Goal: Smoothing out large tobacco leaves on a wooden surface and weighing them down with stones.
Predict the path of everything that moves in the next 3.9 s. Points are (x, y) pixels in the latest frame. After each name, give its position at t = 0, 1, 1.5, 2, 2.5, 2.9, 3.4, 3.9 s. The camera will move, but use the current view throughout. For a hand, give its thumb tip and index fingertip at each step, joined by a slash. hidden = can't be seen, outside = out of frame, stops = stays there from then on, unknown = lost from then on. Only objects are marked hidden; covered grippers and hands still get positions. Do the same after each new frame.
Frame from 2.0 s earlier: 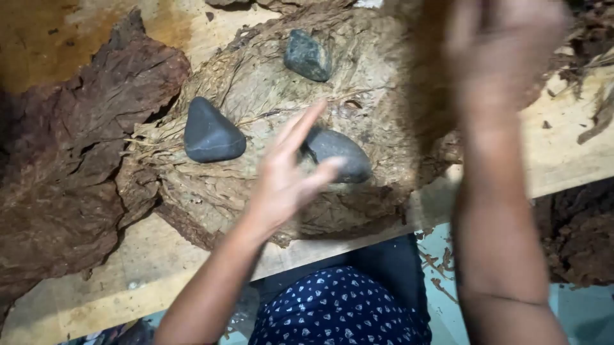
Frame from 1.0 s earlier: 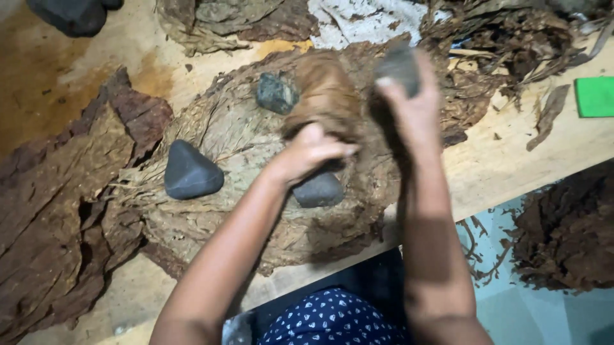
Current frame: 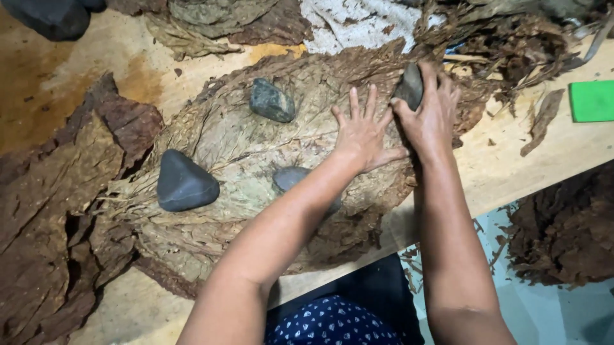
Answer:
chunky angular gray stone: (410, 88) (422, 87) (428, 86) stops
left hand: (411, 153)/(395, 101) (366, 103)/(346, 66) (356, 103)/(346, 66) (252, 85)/(238, 76) (249, 87)/(237, 85) (243, 170)/(255, 121) (291, 222)/(286, 212) (296, 221)/(286, 220)
right hand: (398, 102)/(421, 64) (403, 78)/(405, 52) (351, 85)/(362, 61) (308, 96)/(295, 73) (305, 80)/(311, 59) (331, 146)/(340, 113) (355, 145)/(361, 116) (352, 146)/(358, 117)

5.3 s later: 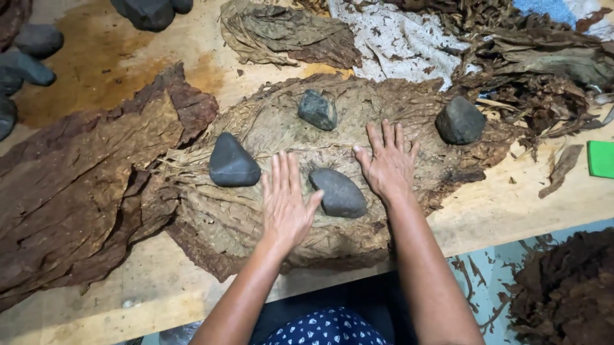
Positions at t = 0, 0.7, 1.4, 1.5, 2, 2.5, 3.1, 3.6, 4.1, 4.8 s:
left hand: (321, 189)/(291, 155) (328, 198)/(293, 162) (328, 196)/(293, 162) (329, 199)/(294, 162) (326, 200)/(292, 163) (327, 199)/(291, 161) (325, 198)/(289, 159) (325, 197)/(290, 159) (326, 199)/(291, 160) (328, 205)/(292, 162)
right hand: (357, 148)/(369, 128) (358, 148)/(370, 129) (359, 148)/(370, 129) (360, 148)/(371, 129) (360, 150)/(372, 131) (346, 121)/(352, 99) (358, 96)/(351, 76) (339, 98)/(340, 83) (369, 104)/(380, 86) (420, 169)/(428, 142)

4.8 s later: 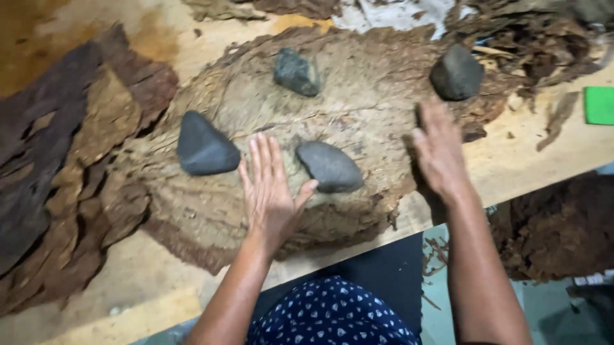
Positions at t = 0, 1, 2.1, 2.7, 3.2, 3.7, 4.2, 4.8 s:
large tan tobacco leaf with holes: hidden hidden outside outside outside outside (87, 123) (344, 103)
left hand: (318, 184)/(272, 140) (180, 155)/(148, 130) (50, 247)/(18, 240) (13, 255)/outside outside outside outside outside
right hand: (414, 133)/(421, 102) (247, 213)/(249, 162) (248, 220)/(249, 170) (253, 217)/(250, 168) (248, 184)/(249, 141) (210, 61)/outside (302, 27)/outside (483, 4)/(489, 10)

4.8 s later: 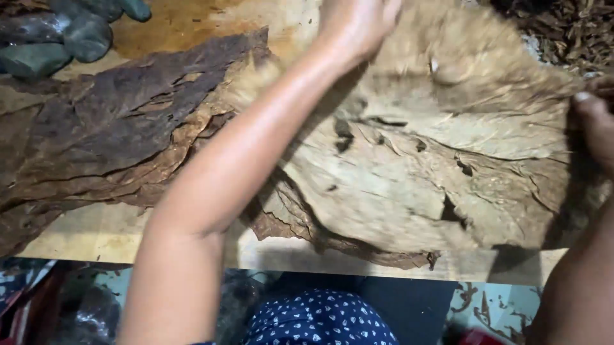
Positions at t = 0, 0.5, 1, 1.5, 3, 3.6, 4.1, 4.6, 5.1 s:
smooth triangular dark stone: (299, 137) (299, 137) (309, 140) (298, 141) (296, 123) stops
flat oval gray stone: (390, 188) (390, 188) (390, 188) (390, 188) (390, 188) (390, 188) (390, 188) (405, 211) (421, 235)
large tan tobacco leaf with holes: (422, 139) (389, 153) (396, 148) (407, 151) (396, 156) (405, 156) (408, 147) (405, 153) (402, 153)
left hand: (403, 5)/outside (259, 97)/(249, 104) (338, 77)/(334, 81) (340, 70)/(330, 71) (258, 124)/(249, 116) (359, 232)/(374, 213) (364, 175)/(365, 173) (377, 213)/(384, 183) (361, 195)/(385, 187)
right hand: (580, 98)/(584, 104) (379, 147)/(369, 137) (279, 169)/(275, 150) (285, 144)/(305, 120) (291, 151)/(295, 116) (476, 212)/(470, 200) (406, 227)/(406, 210) (381, 206)/(404, 180) (416, 238)/(446, 202)

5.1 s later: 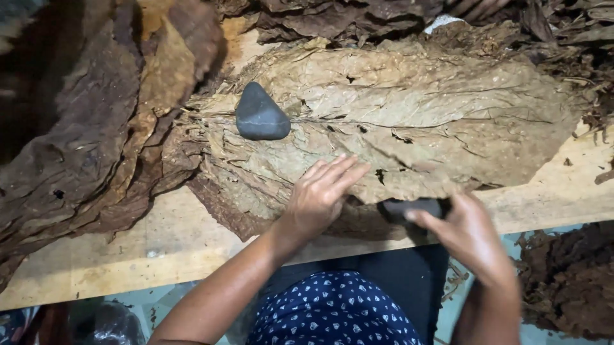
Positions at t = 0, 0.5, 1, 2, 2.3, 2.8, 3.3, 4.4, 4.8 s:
flat oval gray stone: (413, 210) (433, 224) (368, 182) (364, 189) stops
speckled green stone: (347, 48) (347, 48) (347, 48) (347, 48) (347, 48) (346, 53) (406, 15) (344, 57) (343, 58)
large tan tobacco leaf with holes: (379, 125) (377, 129) (377, 129) (378, 130) (370, 128) (366, 127) (375, 128) (374, 130) (363, 128)
left hand: (342, 180)/(366, 168) (336, 217)/(370, 195) (338, 245)/(366, 218) (330, 71)/(315, 56) (322, 72)/(316, 73) (342, 69)/(330, 81) (358, 64)/(347, 60) (331, 43)/(324, 46) (279, 70)/(270, 60)
right hand: (407, 217)/(434, 169) (457, 236)/(453, 199) (383, 192)/(384, 171) (402, 72)/(401, 62) (357, 57)/(365, 60) (351, 68)/(362, 58) (390, 26)/(413, 20) (341, 76)/(352, 41) (338, 74)/(353, 43)

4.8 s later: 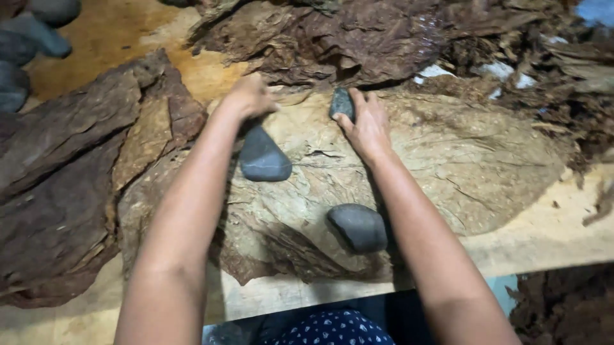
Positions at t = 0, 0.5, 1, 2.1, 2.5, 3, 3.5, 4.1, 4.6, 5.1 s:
speckled green stone: (342, 104) (363, 111) (363, 111) (363, 111) (363, 111) (363, 111) (363, 111) (351, 108) (426, 76) (361, 114)
chunky angular gray stone: hidden hidden (581, 145) outside (547, 160) (513, 136) (511, 134) (512, 141) stops
large tan tobacco leaf with holes: (360, 166) (388, 164) (393, 167) (388, 168) (384, 166) (378, 163) (364, 157) (356, 162) (362, 158) (358, 163)
left hand: (280, 111)/(271, 101) (345, 114)/(346, 96) (493, 229)/(486, 152) (435, 122)/(451, 87) (433, 80)/(427, 82) (408, 75)/(416, 63) (395, 68)/(397, 67) (313, 96)/(303, 94) (300, 80)/(296, 75) (296, 87)/(290, 85)
right hand: (336, 116)/(350, 89) (533, 150)/(558, 145) (501, 141)/(512, 131) outside (517, 168)/(564, 137) (488, 147)/(535, 126) (484, 151)/(535, 127) (355, 124)/(370, 103) (424, 93)/(444, 76) (365, 124)/(379, 104)

